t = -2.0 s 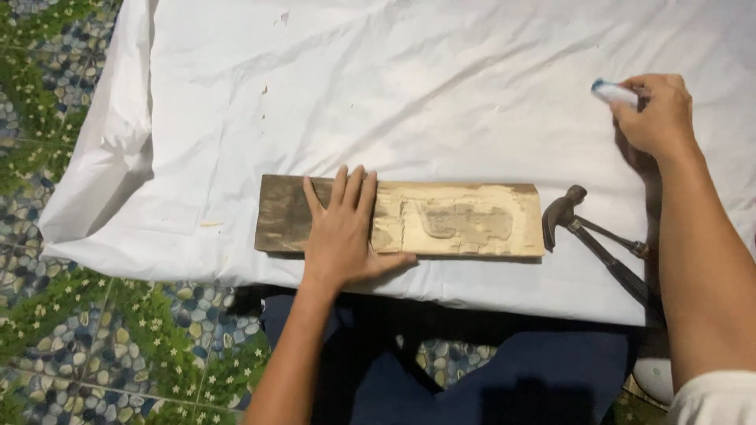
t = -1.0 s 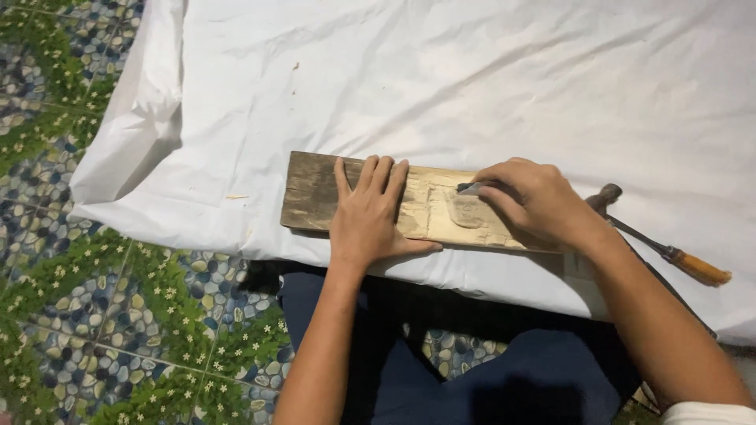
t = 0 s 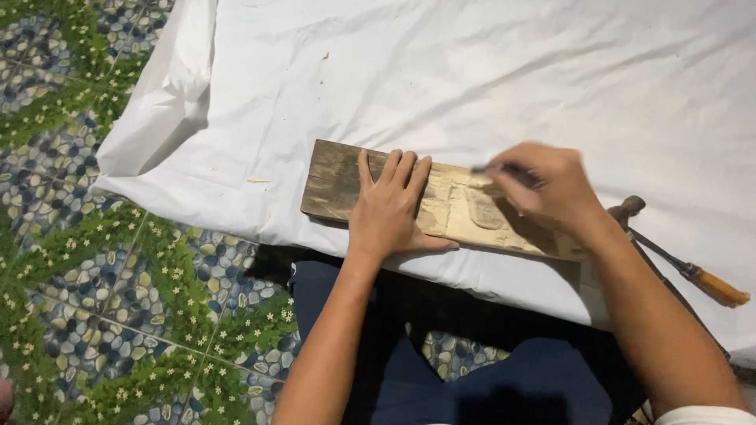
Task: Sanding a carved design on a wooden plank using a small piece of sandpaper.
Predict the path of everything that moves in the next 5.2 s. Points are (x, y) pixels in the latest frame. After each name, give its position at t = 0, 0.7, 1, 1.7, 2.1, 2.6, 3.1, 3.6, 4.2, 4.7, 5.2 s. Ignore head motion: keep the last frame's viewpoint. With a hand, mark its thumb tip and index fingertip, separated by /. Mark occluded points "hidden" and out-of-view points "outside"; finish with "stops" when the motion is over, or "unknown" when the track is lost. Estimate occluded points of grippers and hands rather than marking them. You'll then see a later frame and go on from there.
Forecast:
small folded piece of sandpaper: (499, 171) (492, 185) (498, 192) (522, 185) (507, 192) (519, 193) (528, 191) (544, 195) (531, 192) (507, 192) (518, 190)
right hand: (489, 173)/(489, 168) (490, 188)/(487, 179) (499, 191)/(491, 184) (518, 188)/(514, 179) (514, 197)/(504, 190) (522, 195)/(513, 191) (531, 196)/(523, 188) (549, 200)/(540, 193) (534, 200)/(526, 192) (515, 194)/(501, 188) (521, 195)/(514, 188)

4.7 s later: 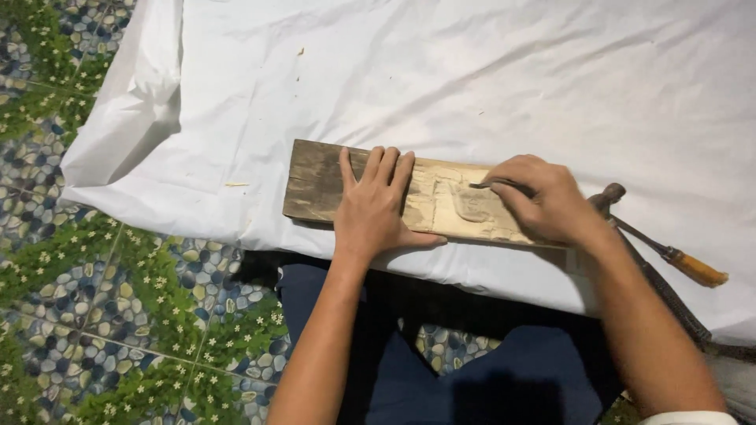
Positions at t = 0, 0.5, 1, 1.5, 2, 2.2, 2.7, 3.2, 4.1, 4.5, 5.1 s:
small folded piece of sandpaper: (489, 184) (500, 182) (514, 183) (526, 190) (554, 201) (556, 198) (558, 202) (544, 184) (525, 183) (529, 184) (535, 182)
right hand: (496, 186)/(483, 181) (503, 187)/(495, 180) (523, 189)/(509, 181) (539, 198)/(522, 186) (559, 208)/(555, 205) (556, 201)/(554, 191) (555, 208)/(555, 207) (546, 186)/(535, 181) (532, 186)/(526, 178) (537, 187)/(525, 180) (545, 188)/(535, 181)

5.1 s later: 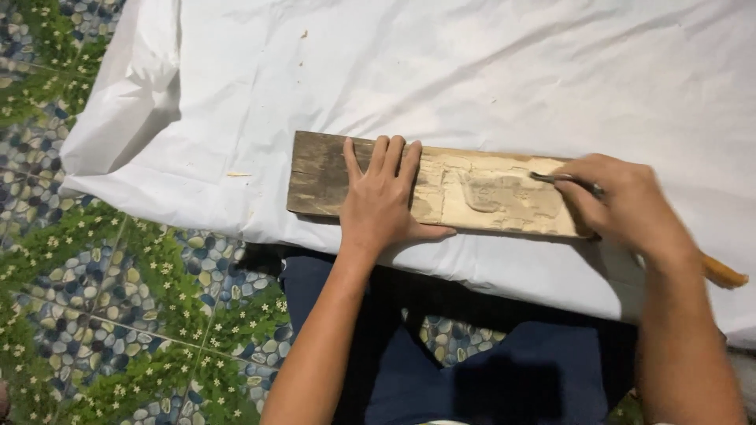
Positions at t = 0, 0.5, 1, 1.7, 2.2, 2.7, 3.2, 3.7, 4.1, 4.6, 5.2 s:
small folded piece of sandpaper: (550, 178) (542, 180) (546, 180) (548, 179) (548, 182) (553, 179) (553, 182) (564, 188) (576, 198) (575, 197) (555, 191)
right hand: (562, 185)/(551, 176) (552, 185)/(540, 176) (555, 185)/(542, 177) (552, 185)/(547, 176) (554, 181)/(545, 176) (558, 184)/(552, 176) (558, 185)/(553, 175) (567, 191)/(566, 193) (572, 196)/(570, 192) (571, 201)/(569, 195) (560, 199)/(552, 188)

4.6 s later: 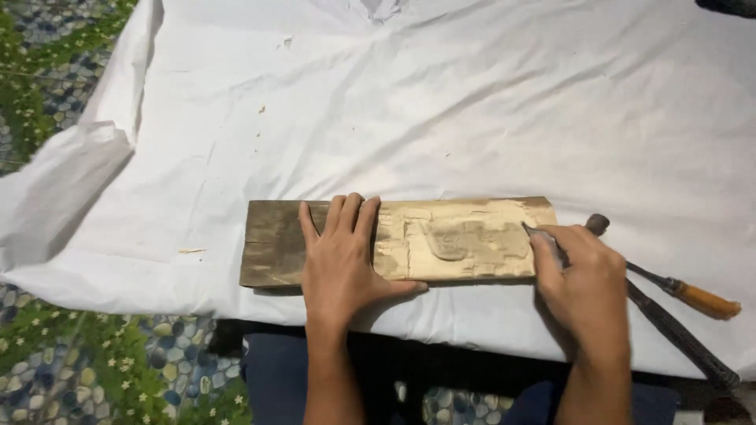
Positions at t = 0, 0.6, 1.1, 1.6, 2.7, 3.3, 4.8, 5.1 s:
small folded piece of sandpaper: (541, 235) (520, 231) (512, 235) (510, 232) (516, 233) (521, 234) (513, 234) (525, 238)
right hand: (538, 239)/(535, 234) (526, 239)/(517, 228) (518, 240)/(509, 231) (517, 238)/(509, 231) (529, 239)/(517, 228) (532, 241)/(518, 227) (523, 236)/(513, 233) (533, 242)/(526, 236)

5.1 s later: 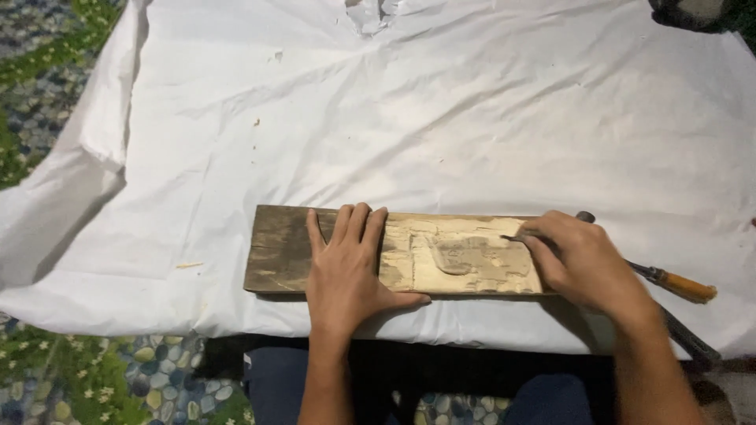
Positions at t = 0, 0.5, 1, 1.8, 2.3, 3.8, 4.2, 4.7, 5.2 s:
small folded piece of sandpaper: (519, 237) (512, 240) (503, 238) (537, 252) (539, 243) (429, 279) (428, 272) (441, 281) (428, 270)
right hand: (526, 241)/(519, 236) (519, 249)/(505, 238) (514, 242)/(502, 236) (529, 258)/(536, 250) (530, 243)/(536, 248) (435, 284)/(441, 276) (429, 285)/(431, 266) (448, 301)/(439, 273) (426, 288)/(426, 260)

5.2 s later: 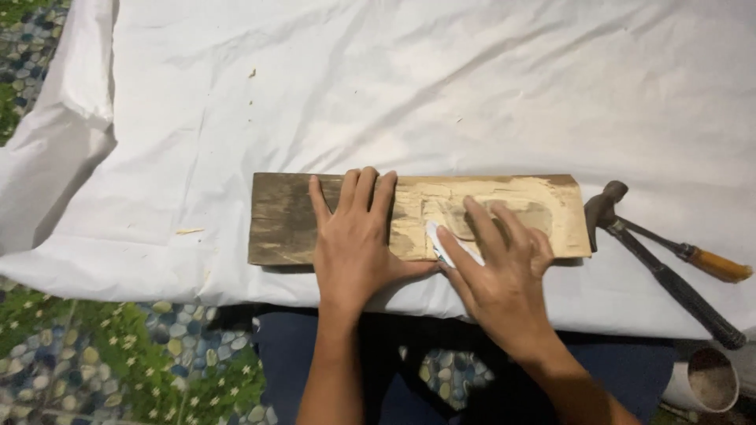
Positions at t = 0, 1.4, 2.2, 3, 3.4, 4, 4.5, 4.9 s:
small folded piece of sandpaper: (442, 242) (442, 246) (458, 259) (458, 257) (459, 259) (464, 263) (543, 283) (529, 277)
right hand: (439, 260)/(440, 232) (444, 275)/(439, 232) (464, 284)/(457, 244) (465, 282)/(456, 245) (465, 282)/(457, 244) (469, 289)/(459, 249) (551, 296)/(544, 272) (531, 298)/(532, 268)

